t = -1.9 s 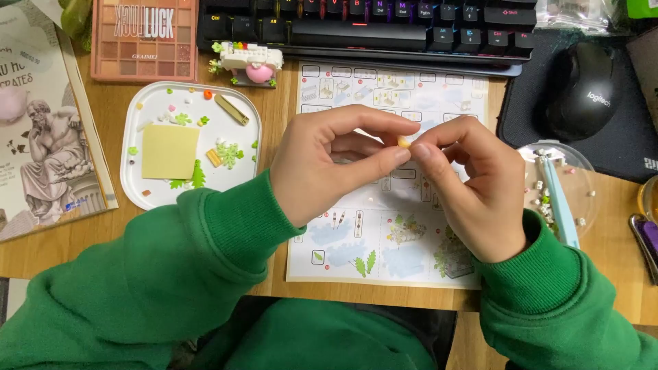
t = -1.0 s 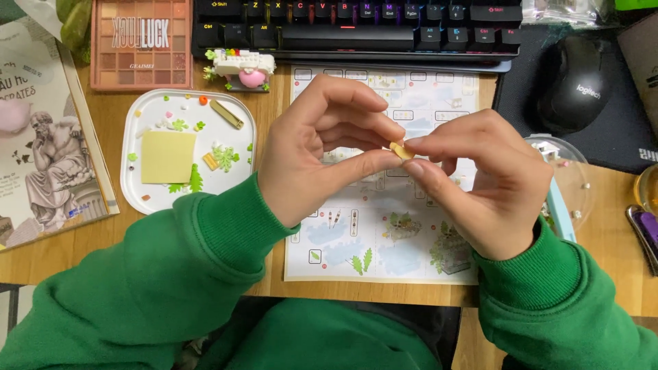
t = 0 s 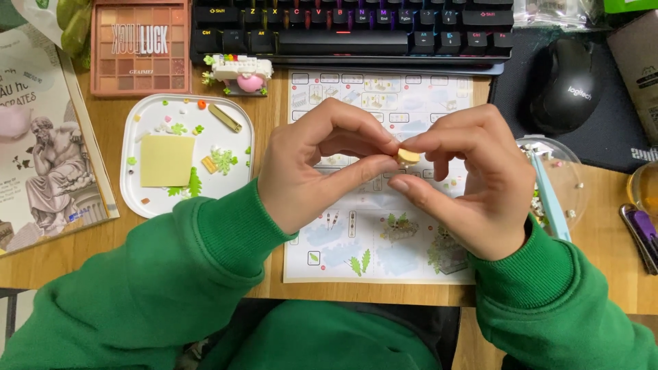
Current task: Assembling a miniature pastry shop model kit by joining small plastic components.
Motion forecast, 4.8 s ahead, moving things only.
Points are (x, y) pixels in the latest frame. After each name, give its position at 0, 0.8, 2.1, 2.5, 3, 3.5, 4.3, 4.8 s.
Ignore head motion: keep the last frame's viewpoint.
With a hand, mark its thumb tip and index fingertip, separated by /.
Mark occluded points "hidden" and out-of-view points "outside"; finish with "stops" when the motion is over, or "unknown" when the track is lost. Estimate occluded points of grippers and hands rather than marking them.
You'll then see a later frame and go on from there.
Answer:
small yellow and white brick piece: (407, 157) (404, 157) (457, 123) (429, 134) (419, 139) (478, 110) (455, 107) (466, 113)
left hand: (393, 167)/(384, 141) (395, 175)/(381, 132) (359, 112)/(370, 94) (383, 152)/(401, 113) (380, 153)/(413, 119) (341, 116)/(366, 81) unknown
right hand: (395, 178)/(415, 145) (398, 166)/(414, 136) (444, 130)/(478, 121) (419, 144)/(447, 132) (407, 149)/(432, 119) (450, 107)/(494, 105) (454, 117)/(458, 111) (467, 123)/(470, 119)

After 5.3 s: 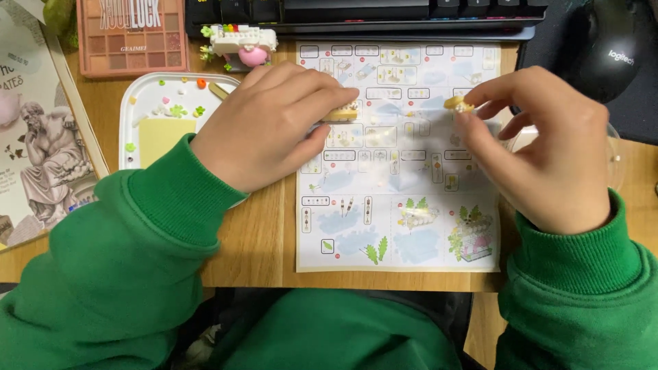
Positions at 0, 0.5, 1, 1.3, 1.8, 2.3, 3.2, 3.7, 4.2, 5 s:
small yellow and white brick piece: (460, 105) (432, 137) (426, 136) (423, 132) (413, 138) (415, 141) (428, 137) (404, 160) (398, 179) (417, 217)
long yellow and white brick assembly: (342, 111) (335, 116) (335, 118) (334, 118) (336, 118) (336, 121) (334, 115) (374, 132) (363, 116) (341, 83)
left hand: (323, 123)/(351, 95) (327, 134)/(348, 92) (311, 126)/(351, 99) (310, 128)/(350, 93) (310, 124)/(356, 96) (315, 135)/(351, 89) (335, 137)/(344, 84) (372, 160)/(382, 112) (359, 136)/(368, 95) (335, 94)/(341, 65)
right hand: (468, 113)/(468, 109) (446, 145)/(448, 133) (437, 145)/(442, 132) (430, 143)/(433, 126) (420, 149)/(425, 124) (420, 148)/(419, 126) (435, 143)/(439, 130) (410, 177)/(409, 153) (404, 180)/(416, 169) (422, 237)/(434, 212)

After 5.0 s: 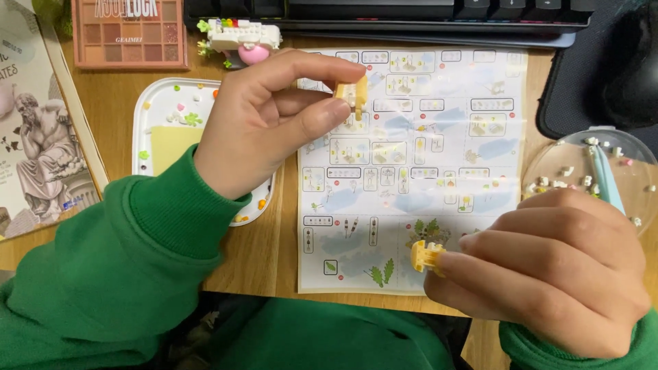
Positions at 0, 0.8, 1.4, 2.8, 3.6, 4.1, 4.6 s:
small yellow and white brick piece: (427, 257) (426, 194) (417, 208) (417, 167) (414, 167) (408, 167) (406, 159)
long yellow and white brick assembly: (352, 97) (370, 121) (389, 162) (385, 162) (382, 173) (378, 173) (373, 171)
left hand: (344, 110)/(353, 77) (364, 144)/(372, 98) (381, 193)/(397, 137) (385, 191)/(405, 136) (394, 193)/(395, 165) (393, 193)/(394, 166) (393, 188)/(382, 170)
right hand: (430, 280)/(446, 254) (430, 202)/(433, 184) (434, 203)/(443, 192) (437, 172)/(431, 166) (433, 168)/(424, 171) (426, 166)/(411, 153) (418, 171)/(408, 154)

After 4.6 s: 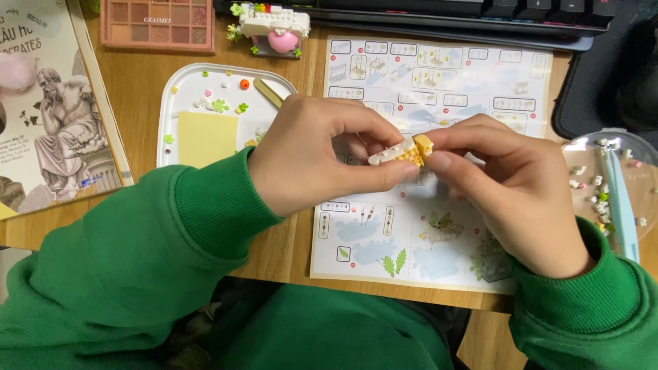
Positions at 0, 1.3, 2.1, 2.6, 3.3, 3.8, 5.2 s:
small yellow and white brick piece: (423, 148) (419, 158) (423, 152) (418, 161) (432, 160) (430, 169) (432, 159)
left hand: (413, 173)/(401, 156) (406, 184)/(403, 159) (410, 175)/(409, 159) (407, 185)/(404, 162) (408, 184)/(423, 145) (407, 185)/(425, 151) (408, 183)/(421, 142)
right hand: (435, 160)/(425, 144) (424, 172)/(420, 146) (432, 166)/(425, 147) (423, 179)/(419, 151) (432, 179)/(443, 138) (420, 181)/(441, 146) (427, 168)/(442, 143)

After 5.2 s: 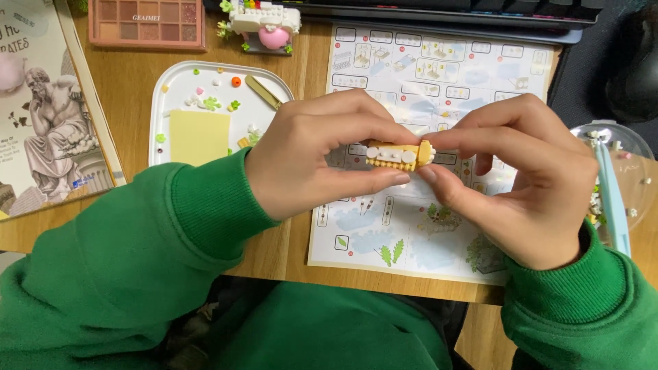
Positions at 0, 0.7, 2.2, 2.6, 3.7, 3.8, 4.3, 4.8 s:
small yellow and white brick piece: (426, 153) (426, 150) (428, 152) (431, 153) (439, 153) (444, 152) (454, 161) (448, 161)
long yellow and white brick assembly: (392, 156) (391, 153) (364, 185) (365, 185) (389, 169) (390, 169) (402, 178) (403, 154)
left hand: (402, 177)/(414, 136) (405, 176)/(406, 137) (364, 191)/(381, 181) (367, 192)/(383, 180) (397, 196)/(408, 144) (398, 196)/(408, 144) (400, 197)/(421, 155) (389, 145)/(413, 132)
right hand: (421, 162)/(435, 137) (428, 163)/(427, 139) (428, 159)/(441, 144) (427, 157)/(443, 143) (459, 156)/(427, 158) (463, 155)/(426, 165) (474, 161)/(435, 172) (467, 166)/(432, 163)

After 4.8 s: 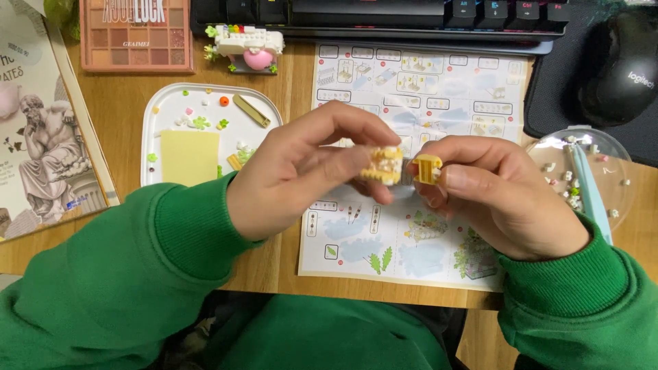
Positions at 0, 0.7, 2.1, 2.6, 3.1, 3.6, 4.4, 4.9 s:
small yellow and white brick piece: (428, 170) (414, 159) (408, 162) (409, 162) (406, 166) (410, 167) (409, 174) (406, 177)
long yellow and white brick assembly: (381, 165) (366, 159) (374, 172) (374, 173) (373, 178) (375, 178) (374, 184) (374, 187)
left hand: (367, 158)/(390, 144) (381, 191)/(386, 145) (386, 185)/(395, 148) (388, 186)/(399, 151) (385, 191)/(401, 156) (388, 192)/(401, 156) (385, 199)/(399, 162) (383, 203)/(398, 167)
right hand: (445, 174)/(414, 172) (426, 168)/(406, 162) (414, 174)/(406, 164) (414, 173)/(408, 162) (412, 176)/(407, 167) (416, 174)/(410, 169) (411, 186)/(407, 178) (409, 190)/(405, 176)

